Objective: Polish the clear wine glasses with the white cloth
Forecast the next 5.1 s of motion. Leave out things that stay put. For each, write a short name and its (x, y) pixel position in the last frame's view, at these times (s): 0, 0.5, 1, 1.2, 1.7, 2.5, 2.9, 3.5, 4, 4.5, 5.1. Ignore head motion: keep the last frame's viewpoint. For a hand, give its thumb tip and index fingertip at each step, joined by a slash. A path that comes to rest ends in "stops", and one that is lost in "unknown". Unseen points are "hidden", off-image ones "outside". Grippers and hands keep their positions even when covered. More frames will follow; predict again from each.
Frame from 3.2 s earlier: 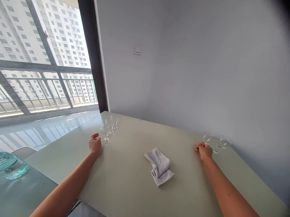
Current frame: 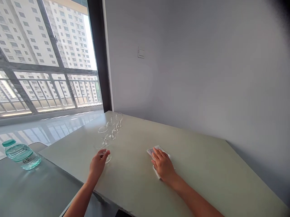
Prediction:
white cloth: (157, 158) (149, 160) (137, 146) (153, 136) (244, 169) (134, 183) (235, 206) (183, 160) (166, 157) (165, 160) (164, 164)
clear wine glass: (103, 151) (94, 147) (97, 146) (97, 146) (97, 146) (97, 146) (97, 146) (96, 143) (106, 147) (160, 145) (165, 152)
left hand: (109, 151)/(108, 152) (100, 148)/(98, 148) (96, 152)/(92, 149) (92, 156)/(88, 156) (94, 156)/(86, 153) (92, 157)/(86, 153) (93, 157)/(90, 152) (104, 149)/(97, 144) (111, 150)/(109, 149) (154, 146)/(153, 147) (156, 152)/(155, 152)
right hand: (154, 161)/(150, 153) (150, 173)/(147, 160) (138, 154)/(136, 147) (153, 139)/(153, 135) (232, 163)/(235, 161) (135, 215)/(131, 192) outside/(233, 210) (180, 165)/(180, 166) (173, 152)/(171, 155) unknown

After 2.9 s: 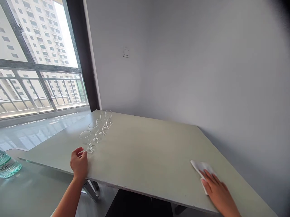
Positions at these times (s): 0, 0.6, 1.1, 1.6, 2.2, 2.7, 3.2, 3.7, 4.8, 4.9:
white cloth: (203, 172) (167, 146) (153, 145) (152, 147) (152, 150) (155, 151) (158, 151) (157, 151) (155, 136) (156, 134)
clear wine glass: (88, 141) (88, 139) (98, 141) (147, 134) (151, 138) (153, 141) (155, 141) (154, 141) (154, 138) (152, 136)
left hand: (86, 152)/(82, 148) (95, 144)/(88, 141) (103, 143)/(101, 143) (142, 135)/(142, 136) (144, 140)/(143, 141) (149, 146)/(150, 140) (151, 146)/(151, 142) (149, 144)/(150, 140) (148, 143)/(148, 141) (148, 141)/(147, 137)
right hand: (202, 181)/(199, 172) (163, 148)/(163, 148) (157, 136)/(156, 139) unknown

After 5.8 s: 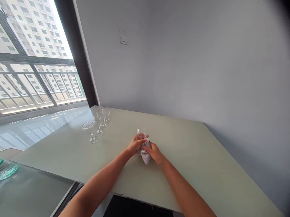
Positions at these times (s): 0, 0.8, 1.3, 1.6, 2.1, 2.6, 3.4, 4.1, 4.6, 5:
white cloth: (146, 153) (139, 152) (145, 156) (145, 156) (145, 156) (140, 151) (153, 149) (144, 141) (147, 147) (151, 149)
clear wine glass: (141, 136) (131, 129) (147, 135) (186, 127) (196, 127) stops
clear wine glass: (90, 131) (90, 131) (90, 131) (90, 131) (90, 131) (90, 131) (98, 134) (142, 134) (148, 138) (151, 139)
left hand: (146, 139)/(144, 135) (130, 126)/(126, 126) (148, 141)/(144, 132) (147, 142)/(148, 139) (146, 141)/(147, 139) (135, 131)/(134, 130) (105, 133)/(103, 134) (141, 138)/(139, 133) (144, 142)/(144, 134) (147, 141)/(145, 142)
right hand: (144, 146)/(143, 145) (142, 156)/(140, 148) (149, 138)/(149, 139) (180, 131)/(180, 131) (193, 131)/(196, 129) (141, 163)/(139, 151) (157, 140)/(157, 145) (146, 139)/(143, 132) (146, 143)/(144, 144) (152, 147)/(151, 148)

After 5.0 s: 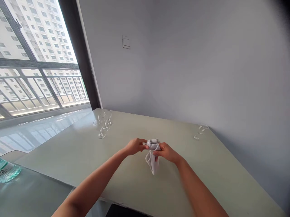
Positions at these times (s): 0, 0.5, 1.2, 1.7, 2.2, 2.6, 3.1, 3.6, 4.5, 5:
white cloth: (153, 155) (152, 154) (155, 150) (156, 151) (168, 137) (155, 139) (160, 139) (156, 145) (165, 138) (153, 146)
clear wine glass: (152, 144) (154, 144) (157, 143) (157, 144) (152, 139) (150, 140) (158, 139) (157, 135) (147, 138) (145, 134)
left hand: (148, 146)/(146, 147) (148, 146)/(145, 147) (149, 145)/(151, 140) (150, 146)/(150, 143) (145, 142)/(145, 146) (149, 150)/(147, 153) (150, 145)/(151, 138) (152, 139)/(154, 136) (148, 134)/(145, 135) (150, 135)/(148, 138)
right hand: (154, 153)/(153, 154) (154, 152)/(153, 154) (158, 149)/(156, 151) (159, 150)/(156, 150) (170, 144)/(163, 139) (154, 145)/(150, 142) (164, 135)/(163, 137) (158, 141)/(154, 141) (165, 141)/(164, 138) (154, 151)/(150, 148)

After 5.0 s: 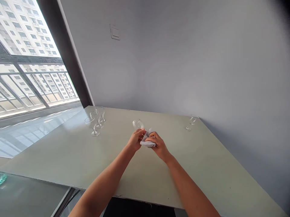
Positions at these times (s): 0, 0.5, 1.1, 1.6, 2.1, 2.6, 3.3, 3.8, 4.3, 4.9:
white cloth: (148, 139) (153, 144) (143, 156) (147, 156) (147, 156) (147, 156) (143, 155) (151, 149) (151, 139) (150, 149)
clear wine glass: (139, 128) (137, 128) (133, 128) (145, 129) (182, 122) stops
clear wine glass: (92, 126) (92, 126) (92, 126) (92, 126) (92, 126) (92, 126) (90, 128) (101, 123) (146, 132) (151, 138)
right hand: (149, 143)/(145, 142) (153, 135)/(148, 138) (143, 149)/(142, 146) (149, 136)/(149, 140) (179, 128)/(178, 130) (180, 127)/(181, 127) (144, 153)/(144, 150) (155, 139)/(155, 139) (153, 136)/(150, 136) (153, 140)/(150, 141)

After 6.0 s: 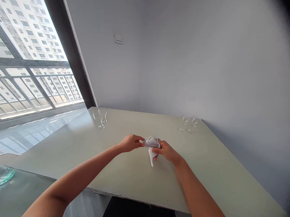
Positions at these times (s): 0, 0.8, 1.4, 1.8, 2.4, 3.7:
white cloth: (153, 149) (150, 134) (151, 138) (145, 149) (149, 140) (146, 166)
clear wine glass: (151, 142) (146, 137) (155, 133) (146, 133) (140, 131) (165, 126)
left hand: (144, 145)/(144, 143) (142, 145)/(142, 145) (146, 141)/(150, 134) (150, 136)/(150, 134) (146, 133)/(145, 135) (150, 143)/(150, 134)
right hand: (153, 150)/(151, 150) (151, 138)/(146, 136) (151, 139)/(147, 139) (151, 140)/(147, 141) (148, 145)/(147, 143) (162, 131)/(161, 134)

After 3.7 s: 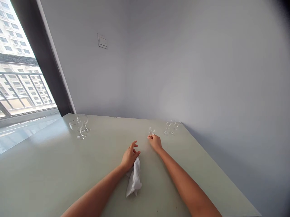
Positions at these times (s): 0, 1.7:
white cloth: (135, 178) (139, 166)
clear wine glass: (151, 133) (158, 128)
right hand: (149, 137)/(148, 140) (142, 150)/(143, 153)

